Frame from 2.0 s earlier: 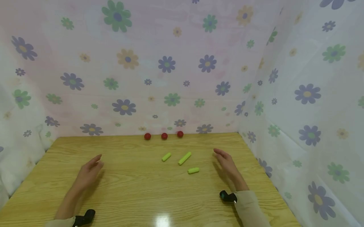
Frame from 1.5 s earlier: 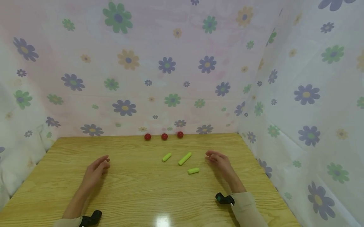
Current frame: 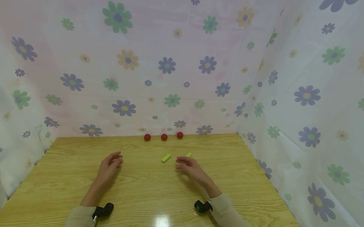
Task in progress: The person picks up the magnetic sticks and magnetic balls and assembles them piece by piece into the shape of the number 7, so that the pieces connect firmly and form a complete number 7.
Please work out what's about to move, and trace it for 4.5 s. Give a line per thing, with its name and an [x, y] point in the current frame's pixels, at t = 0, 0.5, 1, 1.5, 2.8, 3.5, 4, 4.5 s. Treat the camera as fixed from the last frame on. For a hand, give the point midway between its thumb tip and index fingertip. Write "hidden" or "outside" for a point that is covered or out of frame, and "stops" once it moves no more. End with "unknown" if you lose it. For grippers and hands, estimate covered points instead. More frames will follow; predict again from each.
red magnetic ball: [147, 137] [147, 137] [147, 137] [147, 137] [145, 140] [146, 146] [150, 151] [152, 152]
left hand: [123, 155] [126, 150] [134, 147] [136, 138] [151, 140] [151, 147] [154, 151] [156, 152]
right hand: [182, 162] [176, 159] [172, 155] [168, 156] [168, 159] [166, 161] [164, 160] [165, 154]

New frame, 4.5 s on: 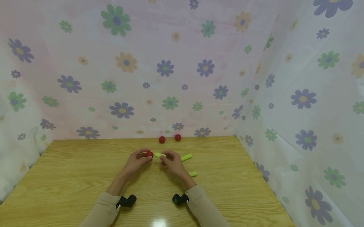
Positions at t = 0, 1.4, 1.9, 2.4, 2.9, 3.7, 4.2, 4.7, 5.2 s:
right hand: [163, 156] [166, 155] [166, 156] [165, 161] [168, 166] [182, 155] [183, 150] [182, 144] [184, 140]

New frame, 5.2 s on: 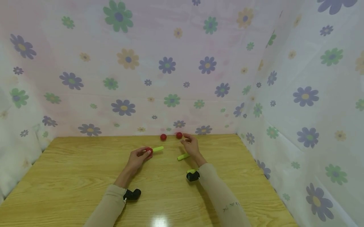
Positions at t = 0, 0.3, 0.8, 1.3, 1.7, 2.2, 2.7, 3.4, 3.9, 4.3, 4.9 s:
red magnetic ball: [179, 136] [179, 136] [179, 136] [179, 135] [179, 135] [177, 135] [177, 136] [178, 138] [178, 137] [173, 137] [169, 144]
right hand: [186, 138] [186, 138] [185, 135] [183, 134] [182, 134] [181, 135] [179, 135] [181, 139] [179, 136] [177, 135] [173, 143]

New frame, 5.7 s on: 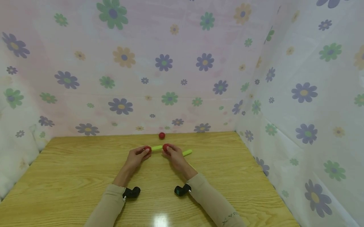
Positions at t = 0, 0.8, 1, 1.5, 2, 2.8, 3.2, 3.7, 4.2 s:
right hand: [170, 146] [170, 147] [170, 147] [170, 148] [171, 148] [174, 150] [180, 148] [190, 147] [191, 154]

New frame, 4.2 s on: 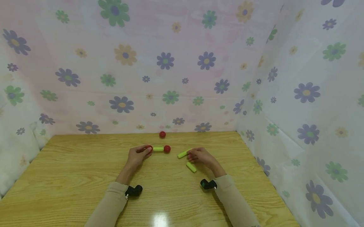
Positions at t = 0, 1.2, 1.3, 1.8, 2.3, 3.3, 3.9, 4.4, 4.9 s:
long lime-green magnetic stick: [184, 154] [184, 152] [184, 152] [184, 153] [185, 152] [185, 151] [187, 149] [178, 152] [169, 159]
right hand: [192, 153] [190, 151] [190, 152] [189, 151] [189, 148] [188, 150] [189, 146] [182, 149] [172, 157]

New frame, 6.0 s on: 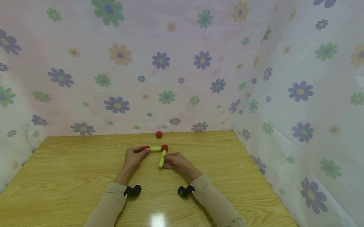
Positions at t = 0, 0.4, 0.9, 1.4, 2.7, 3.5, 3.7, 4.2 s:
right hand: [166, 159] [165, 159] [166, 158] [166, 158] [168, 162] [172, 161] [177, 160] [187, 158]

